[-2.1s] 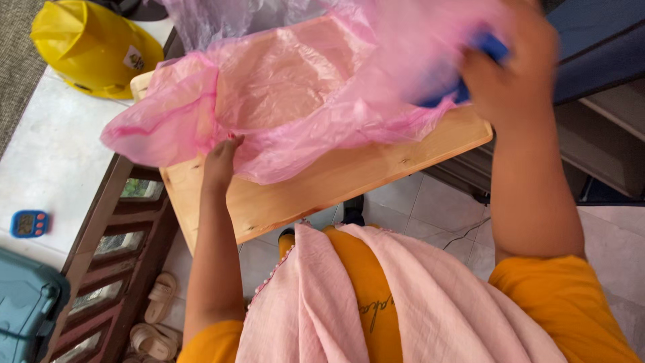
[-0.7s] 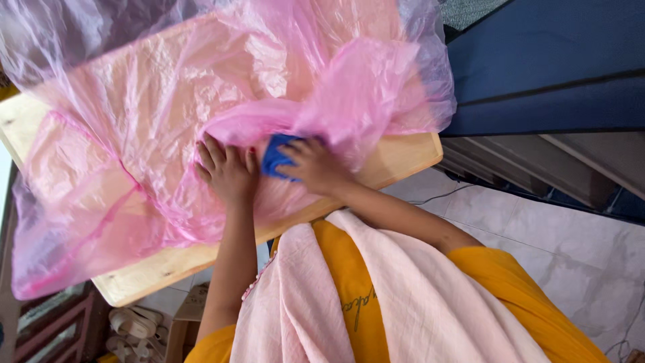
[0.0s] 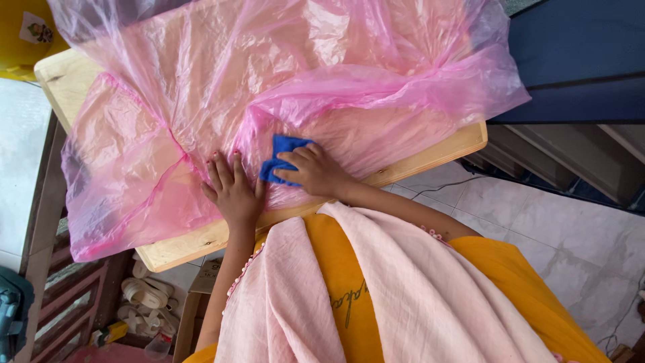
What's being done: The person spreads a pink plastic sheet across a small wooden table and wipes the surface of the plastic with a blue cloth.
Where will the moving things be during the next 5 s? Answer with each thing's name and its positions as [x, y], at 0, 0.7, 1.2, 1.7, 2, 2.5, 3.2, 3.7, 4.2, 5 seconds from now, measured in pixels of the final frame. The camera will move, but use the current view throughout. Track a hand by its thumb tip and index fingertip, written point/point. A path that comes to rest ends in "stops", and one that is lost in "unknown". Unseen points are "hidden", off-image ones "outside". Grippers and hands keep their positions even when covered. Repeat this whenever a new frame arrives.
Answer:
pink plastic bag: [282, 101] [280, 106] [263, 99] [254, 108] [268, 118] [264, 113] [239, 123] [255, 118] [228, 113] [247, 143]
blue cloth: [285, 159] [365, 136] [418, 32] [337, 101] [248, 139] [411, 75] [390, 74] [320, 77] [303, 129] [373, 133]
left hand: [264, 173]/[235, 153] [323, 160]/[304, 139] [262, 216]/[264, 215] [208, 262]/[201, 257] [197, 205]/[170, 192] [201, 176]/[163, 167] [209, 186]/[169, 187] [196, 191]/[161, 185] [174, 220]/[144, 216] [174, 220]/[140, 204]
right hand: [296, 166]/[286, 160] [377, 154]/[366, 134] [420, 50]/[422, 21] [339, 119]/[331, 101] [268, 156]/[252, 143] [401, 100]/[399, 74] [382, 102]/[380, 79] [328, 101]/[320, 81] [306, 146]/[299, 125] [356, 150]/[364, 133]

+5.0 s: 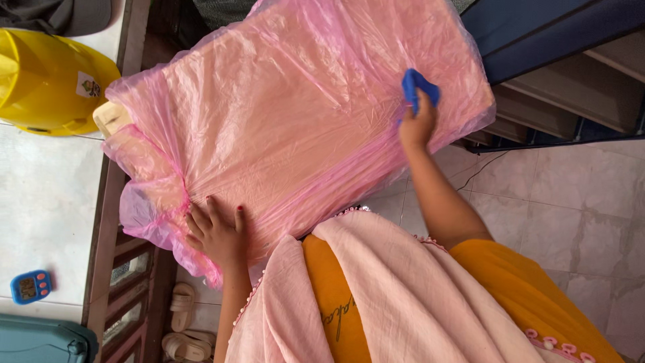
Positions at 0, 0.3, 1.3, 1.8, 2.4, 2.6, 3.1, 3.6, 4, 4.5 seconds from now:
pink plastic bag: [297, 121] [304, 119] [291, 124] [305, 122] [320, 114] [324, 113] [316, 115] [319, 110] [315, 100] [316, 89]
blue cloth: [418, 89] [267, 201] [377, 55] [290, 104] [407, 59] [378, 67] [395, 61] [458, 64] [390, 16] [389, 1]
left hand: [242, 207]/[208, 198] [242, 209]/[208, 200] [279, 197]/[242, 193] [289, 228]/[267, 230] [242, 223]/[204, 227] [234, 225]/[192, 231] [276, 200]/[239, 197] [285, 216]/[249, 217] [232, 143]/[211, 132] [222, 92]/[212, 85]
right hand: [402, 110]/[409, 91] [286, 207]/[268, 207] [380, 87]/[377, 70] [315, 121]/[297, 105] [412, 68]/[420, 50] [374, 95]/[381, 72] [389, 95]/[386, 74] [451, 78]/[452, 66] outside outside

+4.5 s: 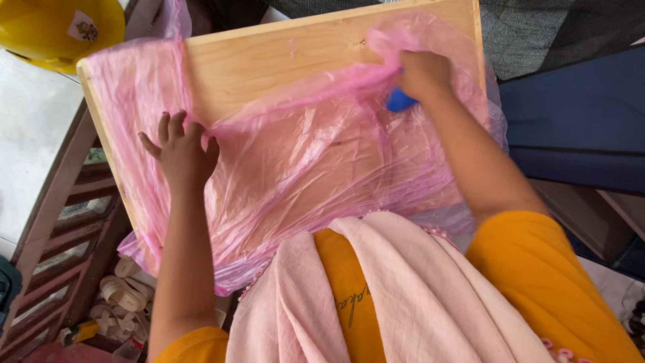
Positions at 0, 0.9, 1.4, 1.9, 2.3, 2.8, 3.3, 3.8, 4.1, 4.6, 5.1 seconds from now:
pink plastic bag: [307, 161] [314, 152] [305, 154] [301, 151] [303, 151] [319, 157] [295, 180] [280, 175] [291, 171] [298, 174] [298, 163]
blue cloth: [400, 100] [433, 37] [376, 117] [318, 99] [384, 29] [330, 52] [327, 136] [242, 100] [318, 125] [320, 84] [376, 44]
left hand: [211, 141]/[204, 132] [266, 159]/[237, 138] [270, 159]/[228, 142] [270, 162]/[229, 144] [273, 166]/[229, 146] [311, 206]/[290, 173] [221, 204]/[178, 211] [221, 217]/[179, 217] [226, 216]/[185, 208] [218, 208]/[178, 204] [224, 206]/[181, 202]
right hand: [397, 80]/[404, 68] [416, 53]/[448, 2] [380, 145]/[376, 130] [336, 126]/[329, 111] [388, 55]/[396, 35] [345, 69]/[335, 39] [336, 141]/[326, 129] [241, 100]/[217, 68] [319, 127]/[315, 93] [319, 119]/[314, 75] [379, 70]/[371, 52]

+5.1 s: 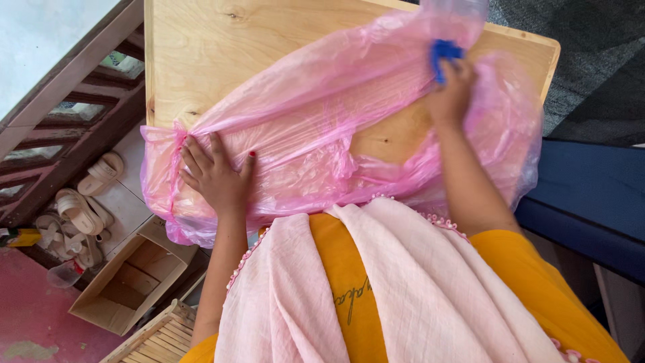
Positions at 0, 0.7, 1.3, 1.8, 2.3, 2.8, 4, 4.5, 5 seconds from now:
pink plastic bag: [338, 136] [332, 126] [320, 132] [296, 136] [304, 156] [315, 151] [369, 155] [368, 149] [368, 149]
blue cloth: [444, 56] [317, 20] [330, 76] [318, 89] [308, 118] [405, 108] [251, 138] [292, 123] [258, 85]
left hand: [253, 152]/[212, 132] [257, 151]/[215, 130] [247, 150]/[207, 132] [203, 182]/[170, 175] [117, 224]/[122, 227] [215, 178]/[178, 154] [230, 191]/[185, 160] [245, 185]/[210, 136] [245, 183]/[210, 135]
right hand: [437, 80]/[438, 62] [343, 42]/[333, 37] [334, 103]/[327, 79] [318, 115]/[313, 94] [313, 140]/[304, 122] [397, 128]/[402, 114] [266, 158]/[254, 140] [294, 150]/[283, 129] [262, 107]/[260, 91]

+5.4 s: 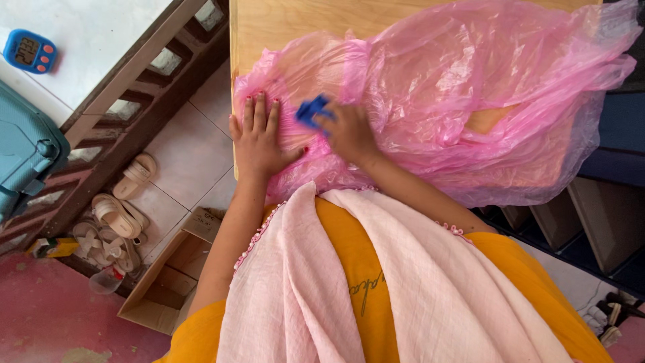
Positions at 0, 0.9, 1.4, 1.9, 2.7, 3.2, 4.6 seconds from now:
pink plastic bag: [428, 106] [380, 93] [376, 81] [373, 82] [399, 84] [401, 82] [413, 103]
blue cloth: [315, 114] [448, 138] [392, 45] [549, 96] [534, 90] [474, 87] [572, 91]
left hand: [304, 149]/[275, 100] [326, 145]/[303, 114] [335, 112]/[306, 82] [337, 128]/[301, 102] [348, 167]/[312, 138] [336, 80]/[326, 62] [218, 2]/[210, 18]
right hand: [328, 126]/[319, 115] [444, 157]/[448, 136] [397, 76]/[396, 58] [532, 116]/[543, 97] [529, 104]/[546, 83] [478, 101]/[484, 74] [587, 67]/[595, 66]

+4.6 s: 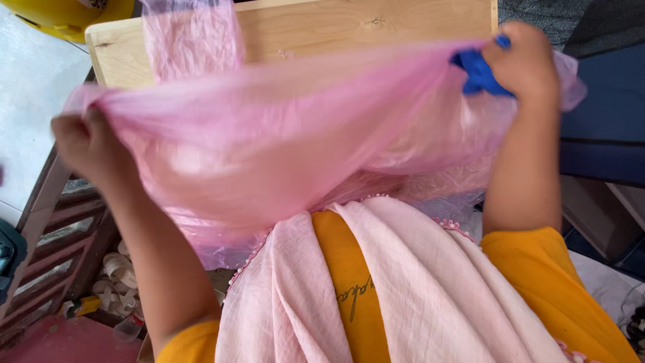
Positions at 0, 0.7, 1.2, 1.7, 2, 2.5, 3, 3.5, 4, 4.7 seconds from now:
pink plastic bag: [312, 136] [310, 127] [332, 120] [338, 122] [337, 118] [334, 119] [310, 105] [304, 92] [303, 98] [322, 98]
blue cloth: [482, 73] [351, 125] [331, 69] [471, 25] [291, 146] [464, 111] [456, 84] [447, 53] [325, 176] [358, 126]
left hand: [90, 105]/[88, 121] [267, 138]/[217, 117] [270, 154]/[223, 134] [273, 155]/[226, 132] [272, 154]/[225, 133] [257, 135]/[250, 138] [206, 53]/[181, 41] [294, 146]/[261, 125] [286, 142]/[250, 122] [278, 169]/[249, 148]
right hand: [488, 46]/[496, 43] [359, 139]/[361, 128] [333, 105]/[339, 81] [460, 33]/[465, 13] [313, 153]/[304, 140] [460, 113]/[491, 82] unknown

